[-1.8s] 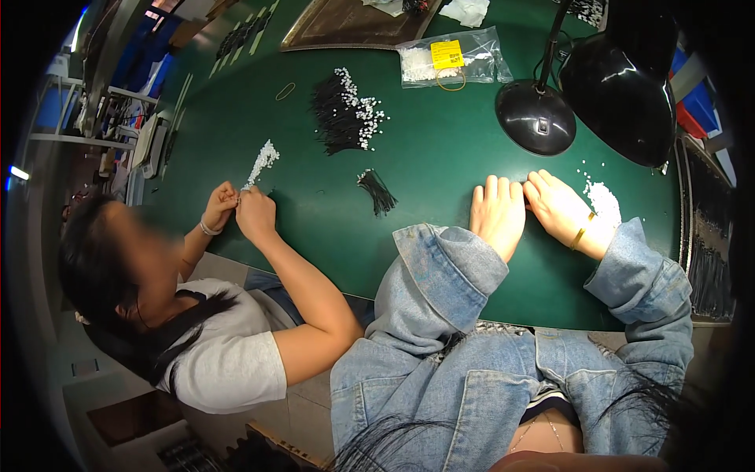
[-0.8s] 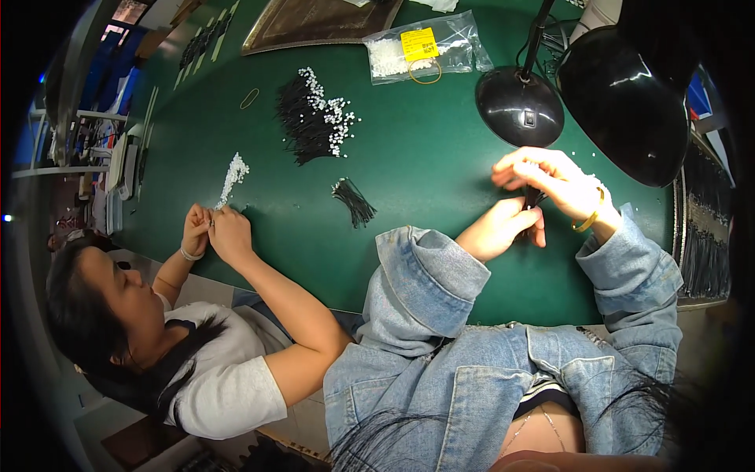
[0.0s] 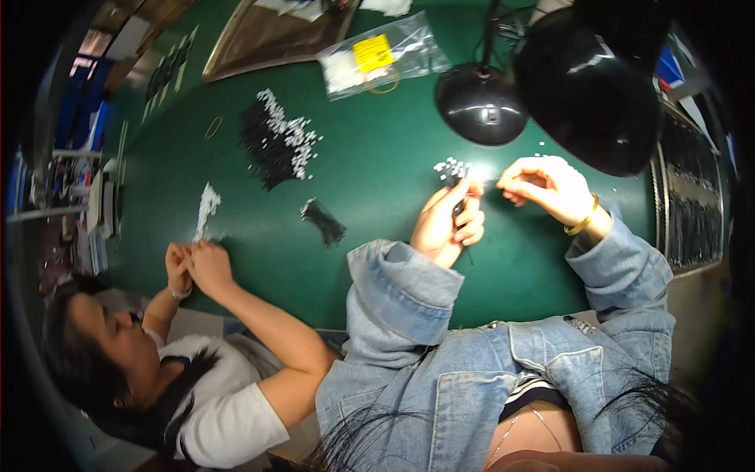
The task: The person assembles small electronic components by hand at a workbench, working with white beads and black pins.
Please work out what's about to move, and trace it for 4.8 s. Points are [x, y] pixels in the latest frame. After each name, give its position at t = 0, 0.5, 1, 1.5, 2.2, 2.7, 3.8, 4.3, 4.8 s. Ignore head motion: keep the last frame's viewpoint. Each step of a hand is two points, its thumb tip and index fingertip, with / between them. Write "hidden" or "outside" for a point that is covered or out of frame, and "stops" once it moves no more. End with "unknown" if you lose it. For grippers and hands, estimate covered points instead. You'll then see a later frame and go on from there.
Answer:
bundle of black wires with white caps: [454, 185] [475, 193] [459, 204] [298, 176] [285, 182] hidden hidden hidden hidden
small bundle of black wires with metal tips: [323, 222] [323, 222] [323, 222] [323, 222] [314, 223] [505, 203] [502, 202] [519, 217] [531, 242]
left hand: [461, 180]/[477, 196] [483, 191]/[492, 211] [464, 199]/[471, 211] [300, 186]/[292, 174] [326, 222]/[315, 229] [486, 208]/[487, 204] [515, 244]/[518, 227] [501, 226]/[502, 218] [504, 241]/[504, 237]
right hand: [513, 190]/[515, 191] [496, 191]/[484, 170] [459, 189]/[431, 188] [471, 203]/[452, 193] [479, 230]/[467, 224] [572, 210]/[586, 168] [552, 203]/[548, 195] [550, 209]/[544, 202] [535, 212]/[524, 205]

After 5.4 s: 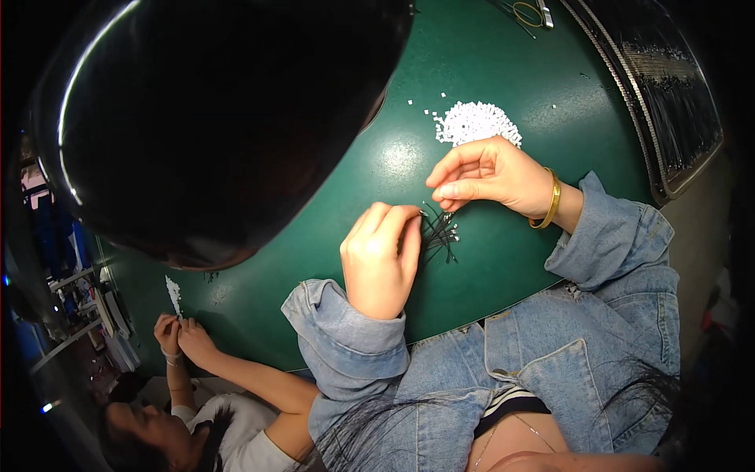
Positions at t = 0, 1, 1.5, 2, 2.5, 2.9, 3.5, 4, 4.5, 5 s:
single black wire: hidden hidden [414, 205] [439, 222] [441, 225] [449, 235] [355, 190] stops
small white bead: hidden hidden [419, 200] [447, 215] [445, 223] [450, 232] [368, 160] stops
small white bead: hidden hidden hidden hidden hidden hidden hidden hidden [450, 195] [450, 212]
left hand: [409, 225]/[415, 212] [407, 217]/[422, 198] [411, 215]/[412, 209] [436, 229]/[435, 226] [440, 233]/[439, 230] unknown
right hand: [447, 193]/[435, 192] [447, 194]/[436, 189] [447, 209]/[437, 206] [454, 216]/[444, 202] [456, 228]/[450, 217] [460, 233]/[455, 225] [461, 144]/[453, 135] [459, 139]/[456, 135] [459, 194]/[450, 186] [461, 213]/[445, 206]

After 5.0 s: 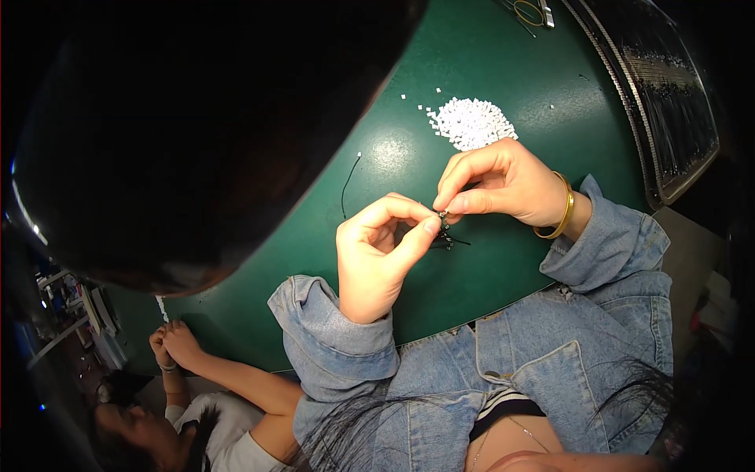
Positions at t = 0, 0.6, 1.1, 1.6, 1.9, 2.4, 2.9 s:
single black wire: [438, 216] [439, 219] [444, 225] [437, 211] [344, 174] [346, 186] [346, 186]
single black wire: hidden hidden hidden hidden hidden [420, 199] [432, 210]
small white bead: [445, 212] [446, 218] [448, 224] [439, 208] [340, 160] stops
small white bead: hidden hidden hidden hidden hidden [443, 177] [441, 202]
right hand: [455, 213]/[438, 205] [455, 221]/[449, 213] [457, 228]/[457, 220] [452, 216]/[452, 211] [461, 165]/[451, 157] [452, 180]/[434, 170] [452, 205]/[435, 195]

